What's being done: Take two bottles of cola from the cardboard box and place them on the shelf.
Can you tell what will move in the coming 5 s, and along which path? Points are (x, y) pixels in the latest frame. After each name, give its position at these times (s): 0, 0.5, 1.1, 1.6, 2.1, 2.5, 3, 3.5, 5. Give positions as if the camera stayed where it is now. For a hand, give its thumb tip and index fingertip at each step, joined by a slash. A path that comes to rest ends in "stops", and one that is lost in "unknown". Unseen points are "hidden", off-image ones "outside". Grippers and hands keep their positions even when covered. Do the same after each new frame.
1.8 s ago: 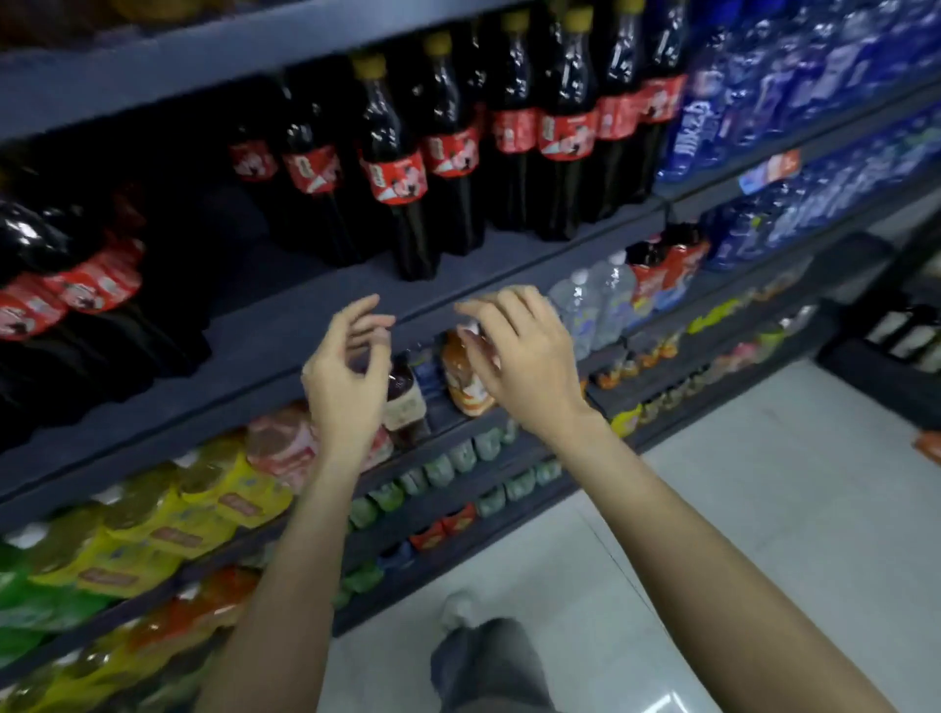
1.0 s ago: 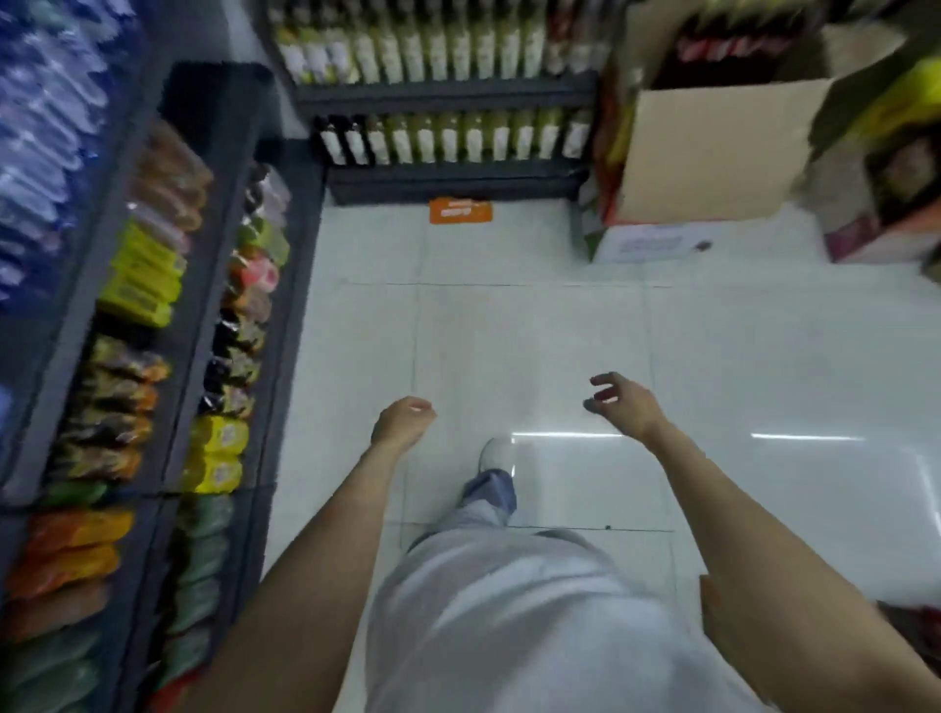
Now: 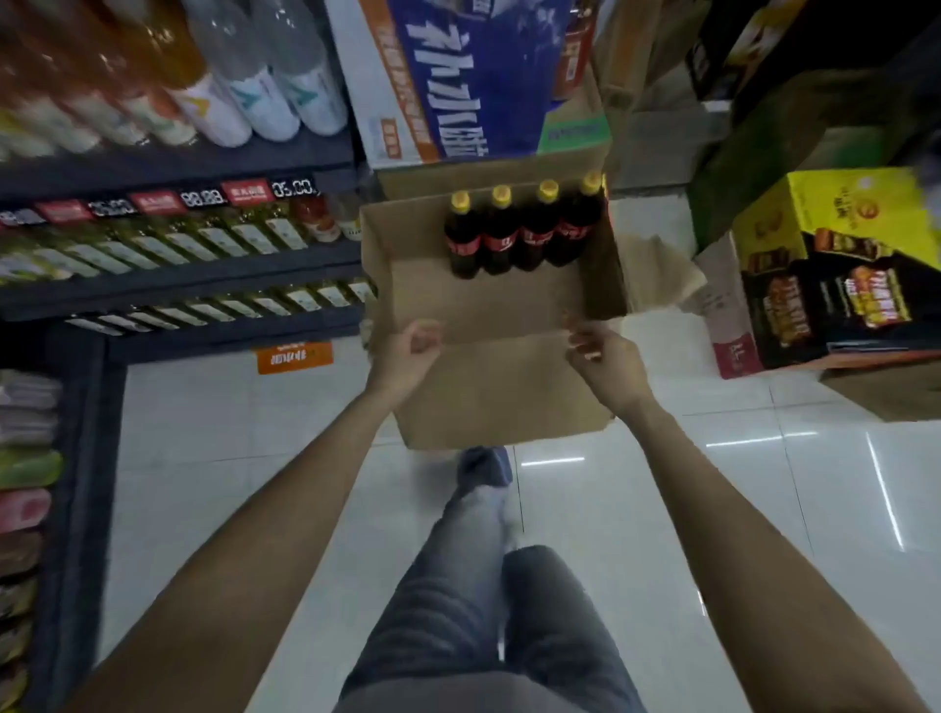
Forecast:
cola bottle with yellow cap: (463, 240) (460, 235) (417, 264) outside outside outside hidden hidden hidden
cola bottle with yellow cap: (500, 235) (499, 227) (504, 241) (346, 408) outside outside hidden hidden hidden
left hand: (439, 344)/(440, 328) (474, 255)/(445, 228) (459, 258)/(400, 249) outside outside unknown
right hand: (569, 354)/(570, 332) (498, 249)/(514, 204) (491, 257)/(508, 208) (318, 444)/(276, 379) outside outside unknown

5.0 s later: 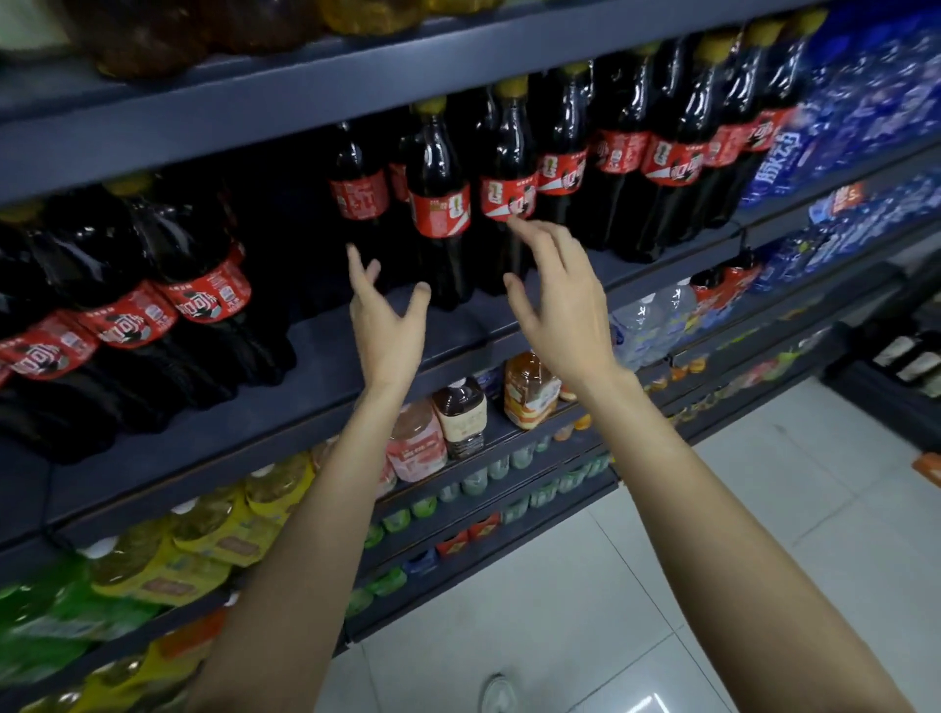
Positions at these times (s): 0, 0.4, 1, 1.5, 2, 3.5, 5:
cola bottle with yellow cap: outside outside outside outside outside outside (692, 248)
cola bottle with yellow cap: outside outside outside outside outside outside (777, 196)
left hand: (424, 284)/(356, 247) (735, 486)/(739, 475) outside outside outside outside (727, 239)/(640, 224)
right hand: (512, 271)/(514, 218) (857, 522)/(836, 500) outside outside outside outside (772, 187)/(770, 142)

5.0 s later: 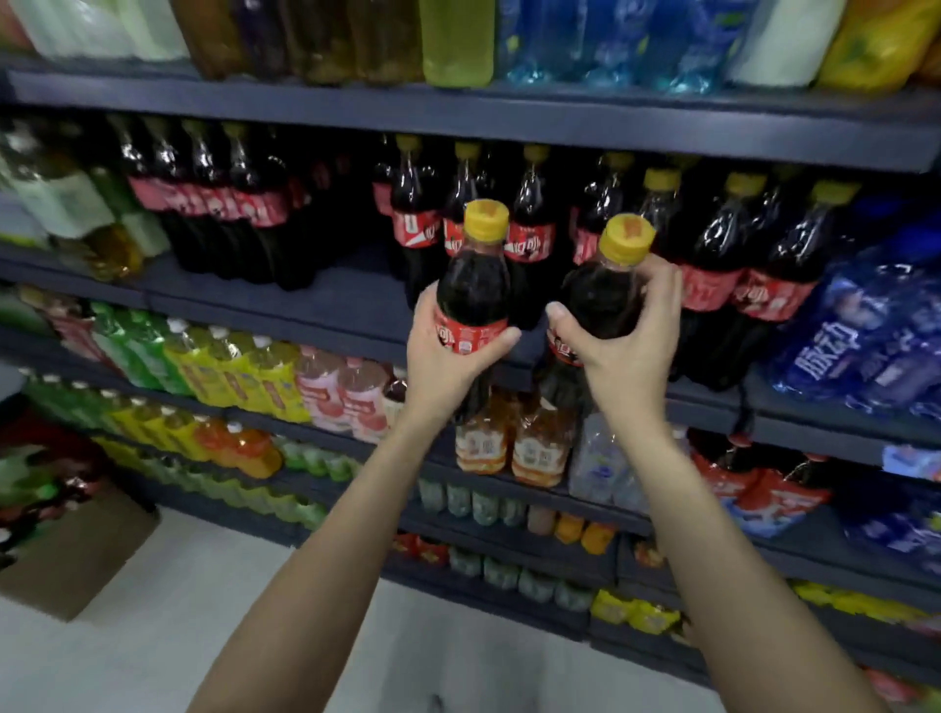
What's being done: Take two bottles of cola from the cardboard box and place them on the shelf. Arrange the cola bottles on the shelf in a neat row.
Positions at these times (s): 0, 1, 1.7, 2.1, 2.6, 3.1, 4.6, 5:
cola bottle with yellow cap: (472, 316) (501, 263) (511, 262) stops
cola bottle with yellow cap: (591, 320) (555, 257) (557, 266) stops
cola bottle with yellow cap: (385, 198) (385, 198) (385, 198) (385, 198) (389, 196) (363, 200) (364, 167) hidden
cola bottle with yellow cap: hidden hidden hidden hidden hidden (388, 176) (406, 175) (336, 177)
left hand: (514, 329)/(465, 282) (512, 307)/(469, 245) (433, 315)/(427, 285) (309, 265)/(302, 237) (275, 240)/(239, 192) (276, 243)/(241, 194) (287, 245)/(244, 201) (288, 249)/(244, 201)
right hand: (554, 298)/(608, 268) (546, 287)/(553, 221) (476, 311)/(476, 289) (339, 289)/(338, 259) (369, 232)/(410, 203) (353, 231)/(396, 190) (407, 206)/(417, 160) (352, 213)/(364, 152)

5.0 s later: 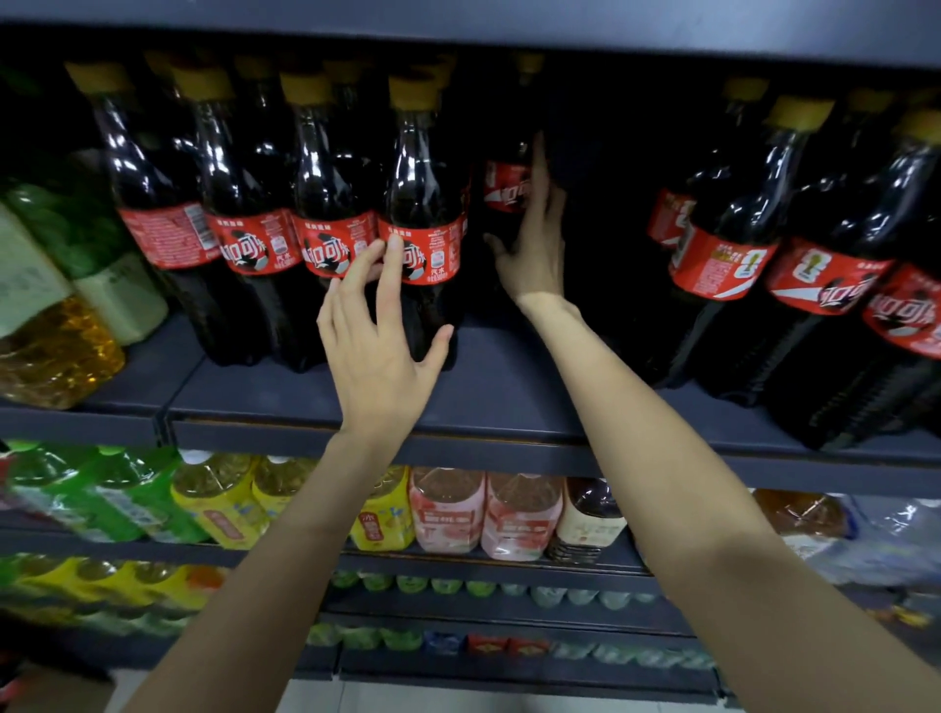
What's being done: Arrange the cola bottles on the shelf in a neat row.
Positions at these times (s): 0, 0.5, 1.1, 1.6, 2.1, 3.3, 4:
cola bottle with yellow cap: (719, 262) (719, 262) (718, 260) (549, 260) (499, 220) hidden hidden
cola bottle with yellow cap: (509, 187) (499, 190) (541, 178) (541, 178) hidden hidden hidden
cola bottle with yellow cap: (672, 218) (672, 218) (672, 218) (672, 218) (672, 218) (529, 268) (500, 250)
left hand: (443, 315)/(383, 239) (436, 321)/(382, 241) (778, 293)/(670, 231) (521, 297)/(511, 216) (426, 307)/(389, 240) (530, 309)/(477, 221) (667, 295)/(671, 242)
right hand: (498, 241)/(540, 144) (482, 254)/(523, 158) (700, 383)/(742, 311) (513, 341)/(589, 234) (475, 283)/(537, 204) (503, 337)/(570, 235) (708, 343)/(714, 298)

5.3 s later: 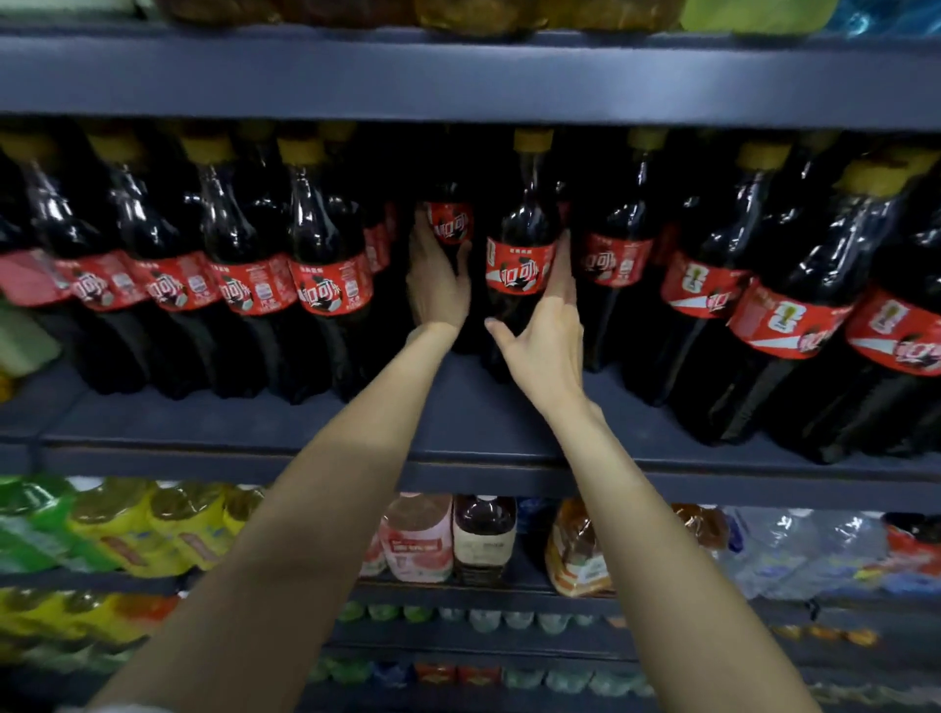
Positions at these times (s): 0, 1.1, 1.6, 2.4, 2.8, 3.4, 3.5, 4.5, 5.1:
cola bottle with yellow cap: (445, 228) (434, 208) hidden hidden hidden hidden hidden hidden hidden
cola bottle with yellow cap: (519, 265) (487, 241) (426, 226) (426, 223) (426, 223) hidden hidden hidden hidden
cola bottle with yellow cap: (790, 318) (790, 318) (790, 318) (786, 311) (786, 331) (586, 307) (573, 303) (422, 282) (406, 283)
cola bottle with yellow cap: (616, 259) (616, 259) (616, 259) (601, 266) (559, 280) (436, 256) (442, 254) hidden hidden
left hand: (463, 243)/(415, 211) (450, 336)/(450, 263) (348, 350)/(334, 294) (609, 320)/(569, 238) (579, 331)/(522, 246) (460, 300)/(394, 236) (461, 300)/(402, 232) (356, 331)/(291, 256) (353, 337)/(293, 259)
right hand: (487, 319)/(563, 233) (462, 294)/(520, 217) (411, 280)/(462, 217) (754, 347)/(873, 317) (718, 368)/(847, 319) (543, 360)/(629, 284) (530, 355)/(619, 276) (388, 336)/(466, 270) (385, 370)/(459, 270)

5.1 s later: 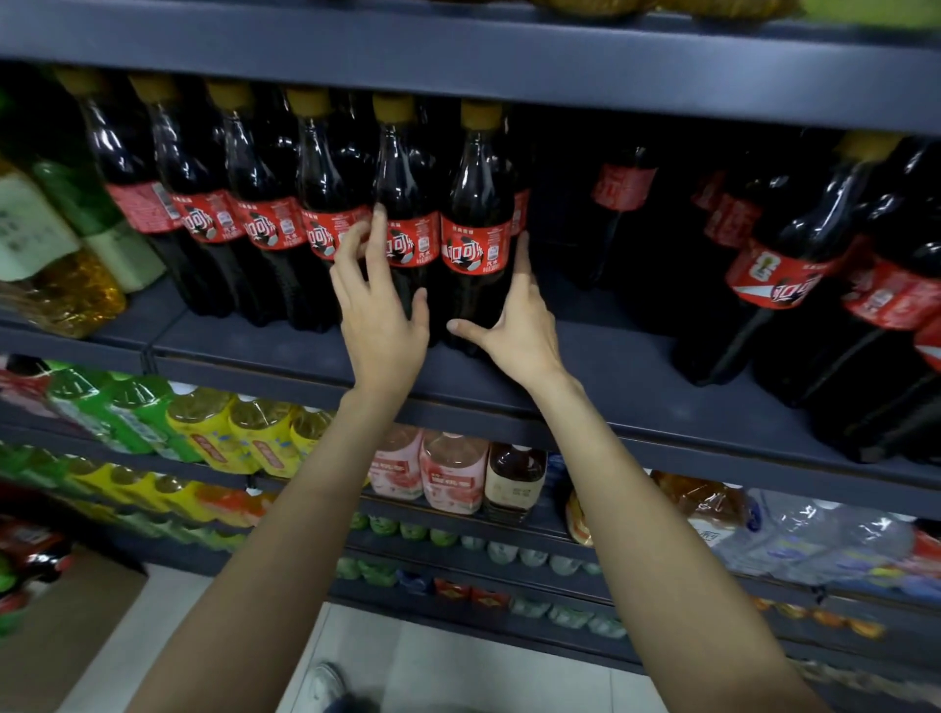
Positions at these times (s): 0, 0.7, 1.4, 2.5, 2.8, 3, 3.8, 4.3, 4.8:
cola bottle with yellow cap: (622, 188) (625, 191) (561, 191) (559, 166) (562, 168) (562, 168) hidden hidden hidden
cola bottle with yellow cap: (773, 273) (773, 273) (773, 273) (773, 273) (773, 273) (773, 273) (574, 199) (557, 190) (557, 190)
left hand: (420, 288)/(375, 210) (489, 308)/(448, 234) (489, 307)/(450, 235) (488, 306)/(451, 238) (487, 308)/(450, 238) (492, 313)/(447, 243) (490, 317)/(448, 247) (493, 317)/(448, 244) (507, 261)/(436, 212)
right hand: (445, 322)/(526, 232) (592, 274)/(627, 216) (523, 243)/(566, 187) (537, 218)/(599, 167) (554, 266)/(576, 213) (679, 303)/(687, 276) (536, 243)/(613, 184) (557, 248)/(610, 202) (665, 273)/(772, 233)

